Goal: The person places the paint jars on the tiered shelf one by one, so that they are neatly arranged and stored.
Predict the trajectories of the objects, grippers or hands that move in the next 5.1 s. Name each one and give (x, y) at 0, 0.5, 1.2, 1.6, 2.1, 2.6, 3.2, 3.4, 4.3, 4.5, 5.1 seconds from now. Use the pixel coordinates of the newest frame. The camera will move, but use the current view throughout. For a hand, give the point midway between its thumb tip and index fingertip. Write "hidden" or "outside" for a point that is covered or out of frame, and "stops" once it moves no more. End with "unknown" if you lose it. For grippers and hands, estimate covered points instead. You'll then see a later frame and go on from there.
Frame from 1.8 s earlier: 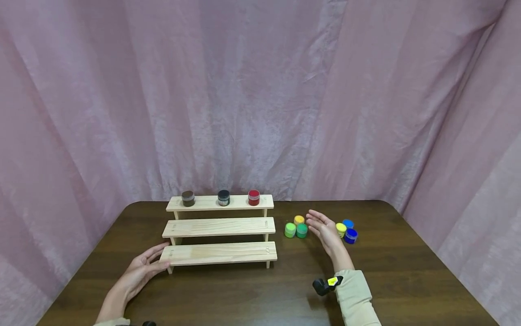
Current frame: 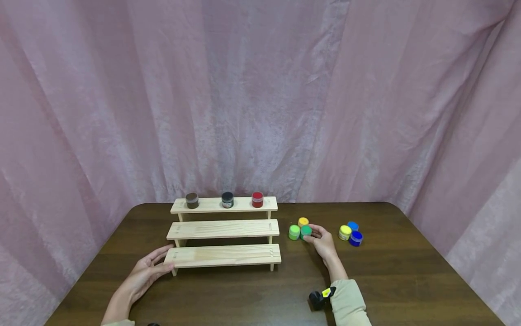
dark green paint jar: (306, 233) (306, 233) (307, 232) (308, 229) (306, 223) (300, 214) (273, 210) (266, 210) (217, 217) (209, 220) (194, 226)
right hand: (304, 230) (303, 230) (306, 228) (306, 225) (305, 218) (297, 210) (271, 206) (263, 208) (215, 214) (206, 217) (192, 222)

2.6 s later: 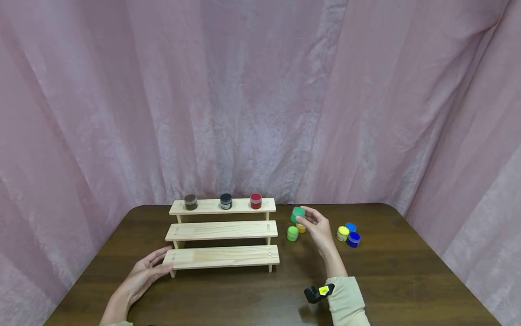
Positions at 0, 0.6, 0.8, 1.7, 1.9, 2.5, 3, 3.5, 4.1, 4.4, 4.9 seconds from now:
dark green paint jar: (298, 216) (272, 211) (264, 212) (216, 218) (208, 222) (193, 227) (189, 228) stops
right hand: (296, 211) (270, 207) (261, 209) (214, 215) (205, 218) (191, 223) (186, 224) (186, 222) (199, 219) (207, 219) (226, 215)

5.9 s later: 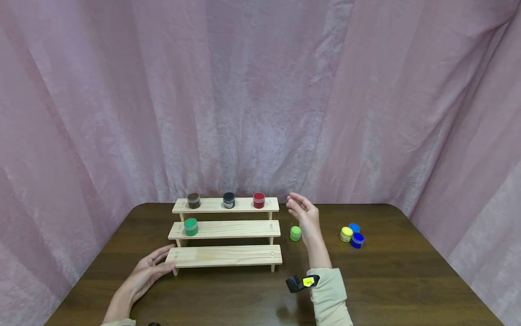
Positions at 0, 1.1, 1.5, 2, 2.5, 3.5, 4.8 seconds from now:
orange-yellow paint jar: (304, 225) (304, 225) (304, 225) (304, 225) (303, 226) (312, 220) (295, 205)
right hand: (287, 197) (307, 213) (304, 219) (303, 222) (301, 222) (310, 216) (293, 202)

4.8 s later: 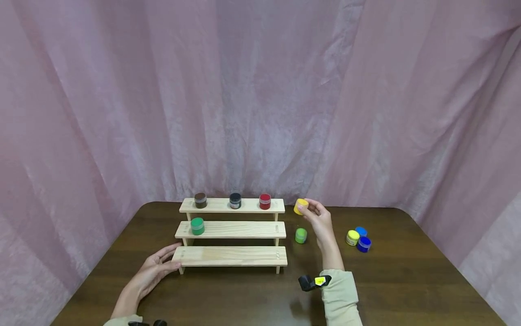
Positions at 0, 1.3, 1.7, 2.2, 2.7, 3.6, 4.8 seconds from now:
orange-yellow paint jar: (301, 206) (242, 222) (235, 225) stops
right hand: (299, 204) (239, 218) (232, 221) (229, 223) (231, 221) (252, 211) (305, 206)

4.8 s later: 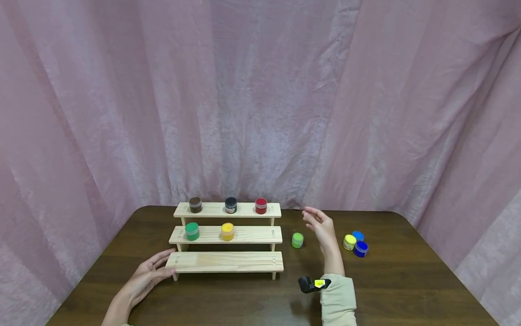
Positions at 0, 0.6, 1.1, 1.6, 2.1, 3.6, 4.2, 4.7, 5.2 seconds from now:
lime green paint jar: (297, 240) (297, 240) (297, 240) (297, 240) (298, 240) (300, 219) (282, 219) (271, 222) (263, 227)
right hand: (302, 210) (299, 218) (295, 223) (292, 229) (292, 235) (295, 213) (276, 214) (265, 218) (258, 224)

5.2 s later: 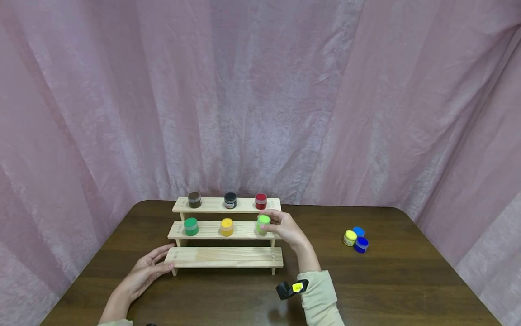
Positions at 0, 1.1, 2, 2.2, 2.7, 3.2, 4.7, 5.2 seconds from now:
right hand: (258, 220) (255, 223) (263, 218) (268, 214) (305, 210) (348, 213) (359, 239) (357, 240)

